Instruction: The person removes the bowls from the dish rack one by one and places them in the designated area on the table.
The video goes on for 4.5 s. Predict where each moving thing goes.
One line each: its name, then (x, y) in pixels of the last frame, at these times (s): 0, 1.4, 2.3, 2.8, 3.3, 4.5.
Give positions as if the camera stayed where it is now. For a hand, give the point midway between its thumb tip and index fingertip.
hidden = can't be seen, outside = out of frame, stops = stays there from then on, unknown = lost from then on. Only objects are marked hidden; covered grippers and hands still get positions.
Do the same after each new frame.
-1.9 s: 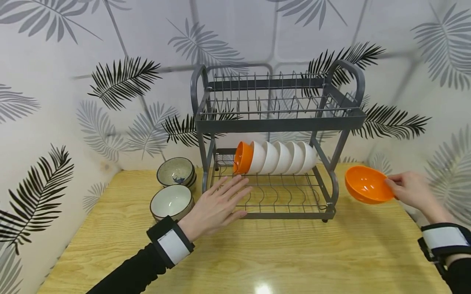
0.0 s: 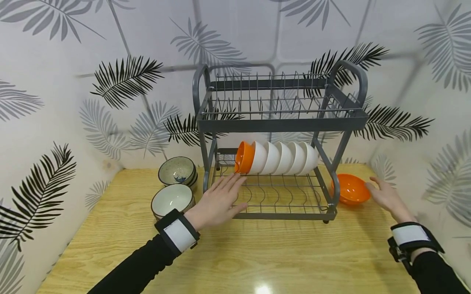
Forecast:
left hand: (247, 186) (246, 157) (251, 155) (247, 156) (240, 155) (238, 152)
right hand: (360, 176) (353, 180) (340, 188) (335, 188) (335, 188) (332, 182)

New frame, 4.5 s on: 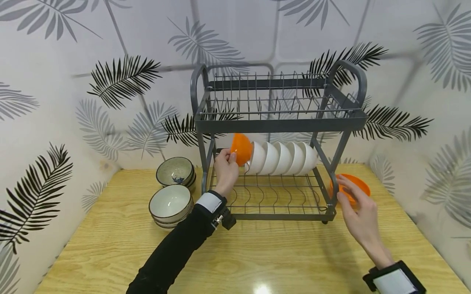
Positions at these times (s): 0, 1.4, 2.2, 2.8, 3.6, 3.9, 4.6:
orange bowl: (242, 149) (270, 173) (274, 181) (288, 184) (337, 177) (362, 171) (366, 175)
left hand: (237, 152) (263, 186) (269, 197) (272, 205) (271, 207) stops
right hand: (331, 183) (287, 177) (284, 197) (296, 201) (338, 195) (358, 190) (357, 188)

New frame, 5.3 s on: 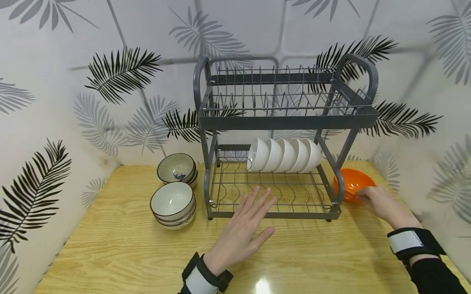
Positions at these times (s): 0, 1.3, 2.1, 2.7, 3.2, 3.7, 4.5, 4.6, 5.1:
left hand: (274, 207) (265, 199) (255, 173) (254, 158) (253, 150) (259, 151) (256, 153) (255, 153) (248, 154)
right hand: (348, 196) (346, 191) (343, 190) (337, 194) (329, 195) (319, 198) (315, 199) stops

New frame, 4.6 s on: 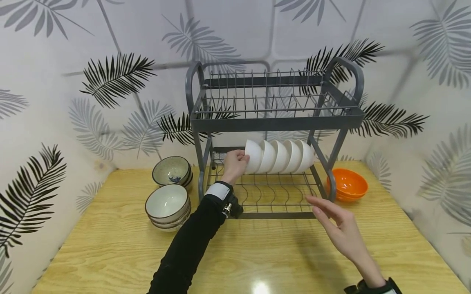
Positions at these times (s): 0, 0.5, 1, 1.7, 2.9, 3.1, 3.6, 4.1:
white bowl: (253, 156) (248, 157) (248, 164) (251, 181) (253, 195) (254, 196) (267, 186) (325, 162)
left hand: (249, 155) (242, 155) (242, 165) (244, 181) (254, 206) (253, 208) (257, 200) (255, 195)
right hand: (306, 199) (305, 199) (304, 196) (299, 190) (262, 204) (261, 207) (274, 202) (320, 183)

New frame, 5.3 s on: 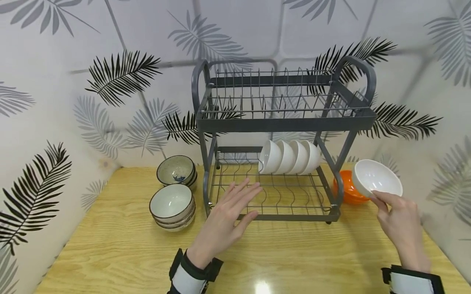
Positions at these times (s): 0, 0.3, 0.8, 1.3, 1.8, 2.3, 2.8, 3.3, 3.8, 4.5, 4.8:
white bowl: (377, 180) (377, 201) (370, 221) stops
left hand: (259, 195) (260, 196) (261, 197) (261, 197) (261, 197) (253, 196) (250, 193) (255, 176) (264, 161) (271, 160) (272, 159)
right hand: (362, 192) (363, 209) (361, 233) (360, 235) (347, 215) (298, 186) (291, 185) (292, 185) (294, 184) (299, 183) (299, 184)

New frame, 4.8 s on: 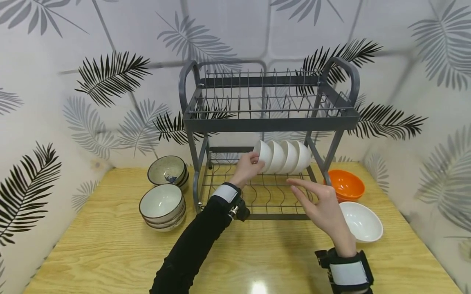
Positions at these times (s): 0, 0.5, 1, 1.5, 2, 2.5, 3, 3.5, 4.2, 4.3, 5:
white bowl: (263, 157) (263, 157) (254, 157) (250, 169) (250, 195) (253, 203) (253, 207) (258, 199) (288, 187) (294, 186) (344, 197)
left hand: (262, 158) (257, 157) (247, 156) (241, 172) (240, 193) (244, 201) (246, 206) (247, 198) (246, 192) stops
right hand: (287, 183) (287, 183) (286, 183) (285, 183) (277, 184) (265, 194) (260, 210) (264, 207) (288, 203) (293, 202) (340, 213)

